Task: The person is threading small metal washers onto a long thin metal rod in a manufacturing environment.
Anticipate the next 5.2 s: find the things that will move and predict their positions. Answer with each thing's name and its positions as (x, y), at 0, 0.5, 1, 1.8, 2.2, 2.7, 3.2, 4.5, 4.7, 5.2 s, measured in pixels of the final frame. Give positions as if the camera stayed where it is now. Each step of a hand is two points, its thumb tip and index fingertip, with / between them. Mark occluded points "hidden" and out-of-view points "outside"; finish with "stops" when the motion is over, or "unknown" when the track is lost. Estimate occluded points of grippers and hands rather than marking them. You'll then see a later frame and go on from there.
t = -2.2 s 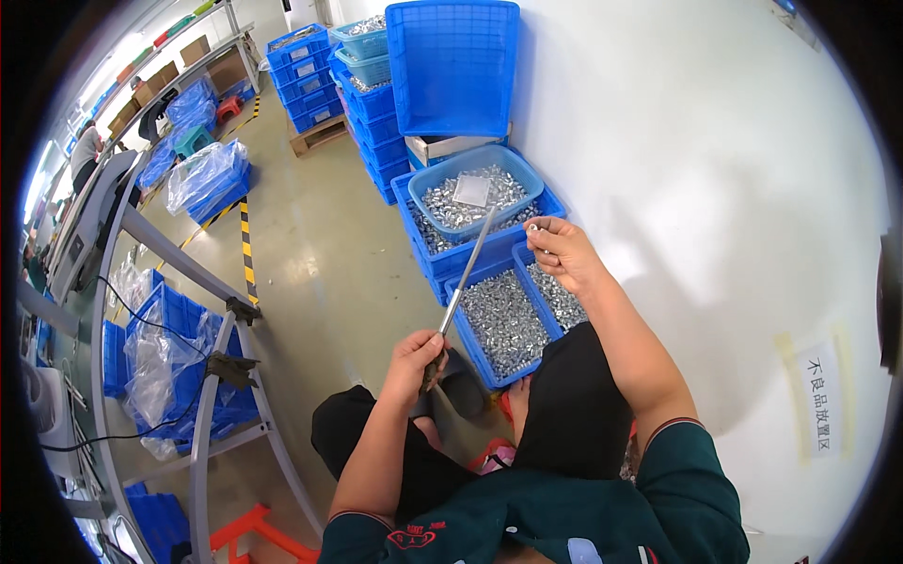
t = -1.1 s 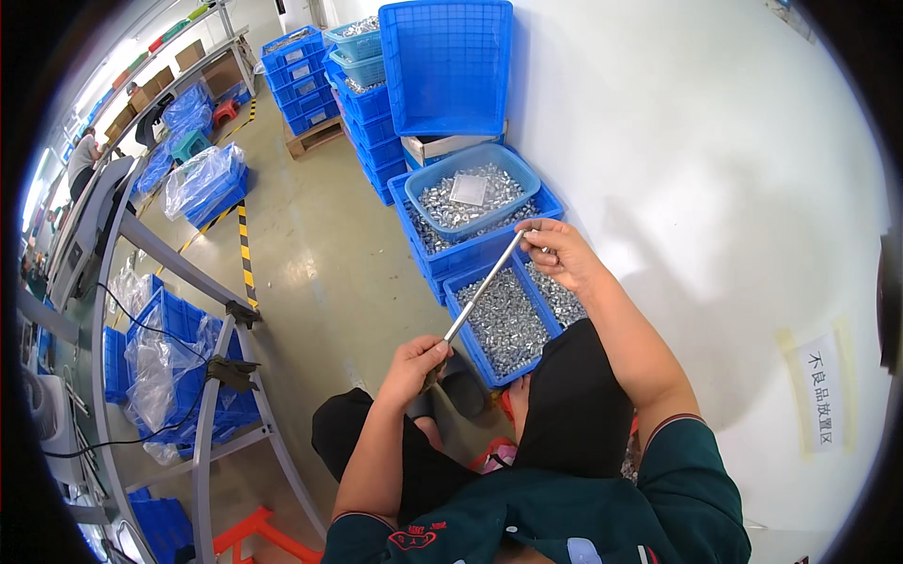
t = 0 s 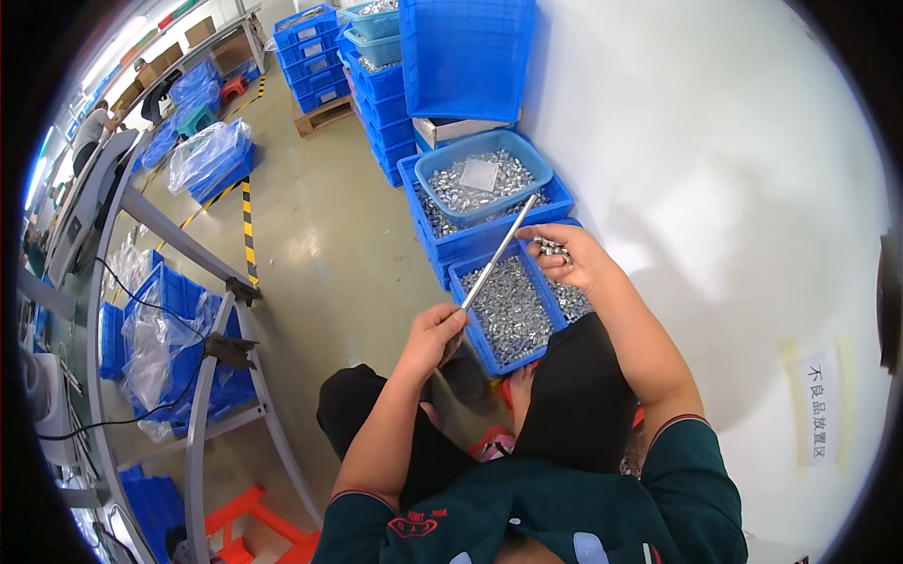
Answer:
long thin metal rod: (490, 268) (493, 280) (489, 278) (483, 270) (490, 281) (491, 286) (487, 288) (482, 270) (484, 273) (485, 280)
handful of small metal washers: (552, 248) (561, 229) (535, 261) (550, 248) (560, 235) (559, 238) (558, 240) (547, 253) (550, 246) (552, 242)
left hand: (463, 312)/(468, 321) (459, 327)/(463, 335) (460, 323)/(464, 331) (455, 317)/(460, 326) (458, 326)/(462, 333) (456, 330)/(459, 336) (450, 330)/(452, 335) (456, 316)/(462, 327) stops
right hand: (537, 233)/(523, 239) (559, 208)/(549, 218) (516, 243)/(508, 246) (541, 230)/(530, 238) (553, 213)/(545, 222) (547, 213)/(540, 226) (544, 218)/(536, 230) (532, 227)/(526, 238) (537, 221)/(528, 234) (543, 221)/(532, 224)

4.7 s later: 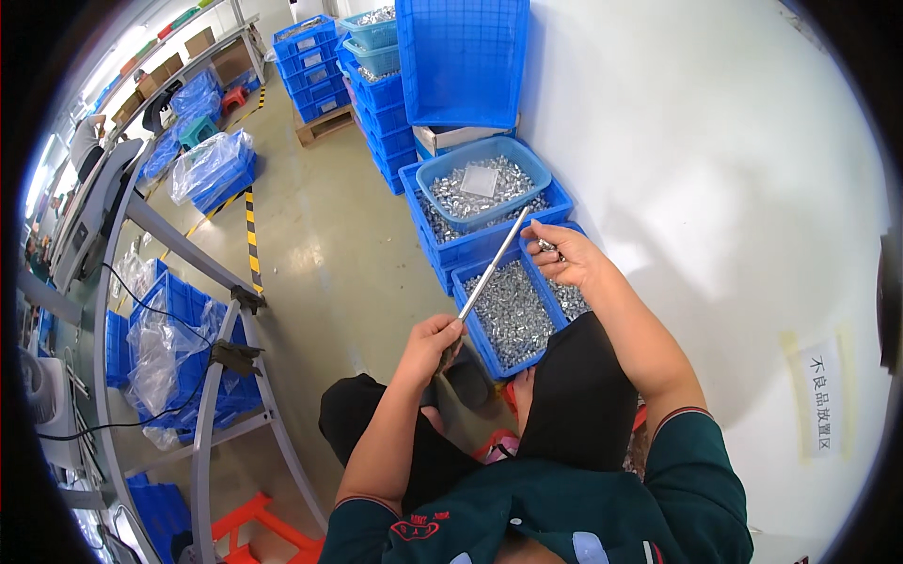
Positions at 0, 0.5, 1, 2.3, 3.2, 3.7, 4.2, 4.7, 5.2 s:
right hand: (536, 224)/(527, 237) (542, 224)/(531, 227) (541, 223)/(527, 225) (522, 236)/(519, 244) (553, 206)/(545, 223) (548, 209)/(542, 221) (533, 228)/(536, 230) (517, 241)/(510, 251) (537, 230)/(525, 234)

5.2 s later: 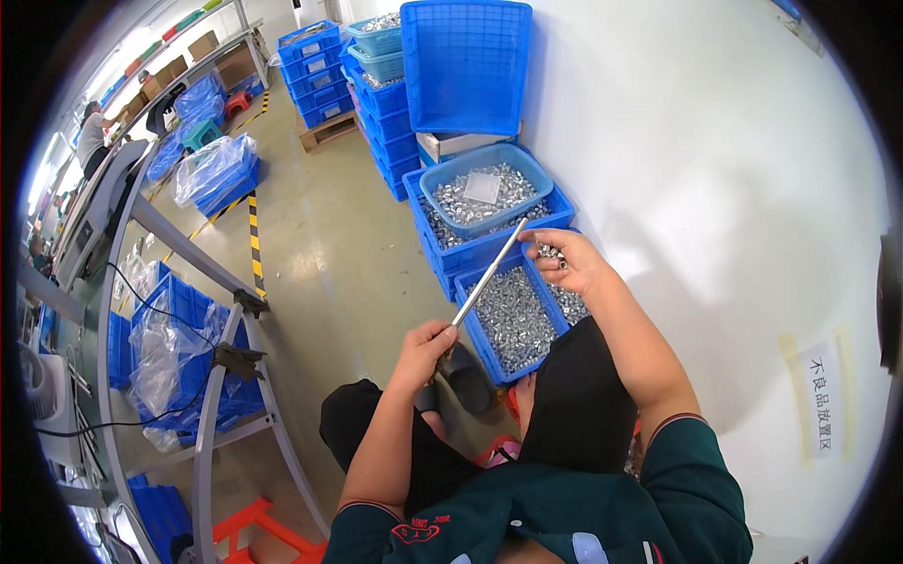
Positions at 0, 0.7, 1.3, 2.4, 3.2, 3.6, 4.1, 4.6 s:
handful of small metal washers: (550, 254) (557, 246) (541, 268) (551, 248) (559, 254) (555, 246) (536, 275) (554, 248)
right hand: (539, 237)/(528, 240) (544, 222)/(539, 235) (526, 241)/(514, 253) (538, 222)/(530, 235) (542, 229)/(535, 236) (545, 219)/(539, 235) (517, 255)/(510, 263) (544, 225)/(536, 236)

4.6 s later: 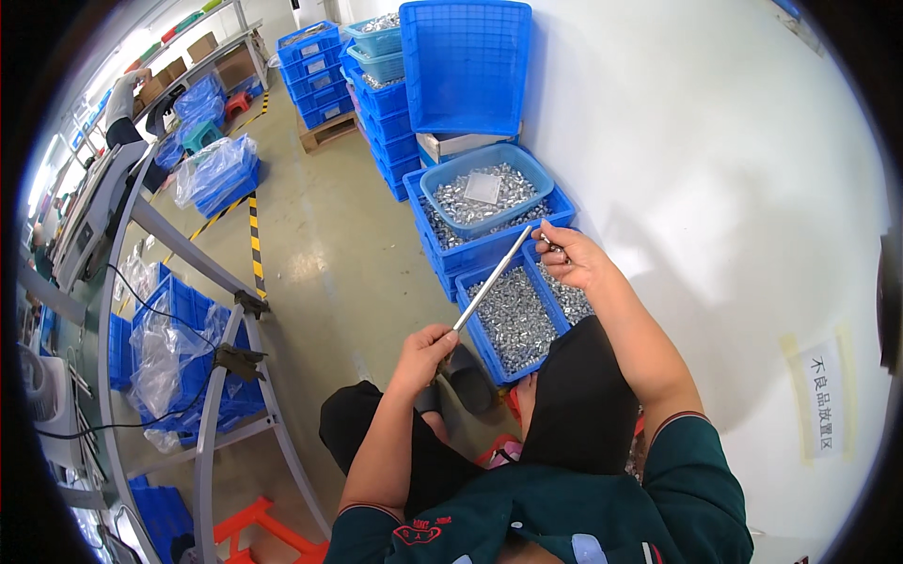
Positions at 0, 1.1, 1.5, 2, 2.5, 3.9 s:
right hand: (545, 225)/(536, 235) (537, 225)/(536, 238) (525, 239)/(521, 251) (543, 229)/(538, 237) (541, 219)/(530, 230) (543, 222)/(541, 236)

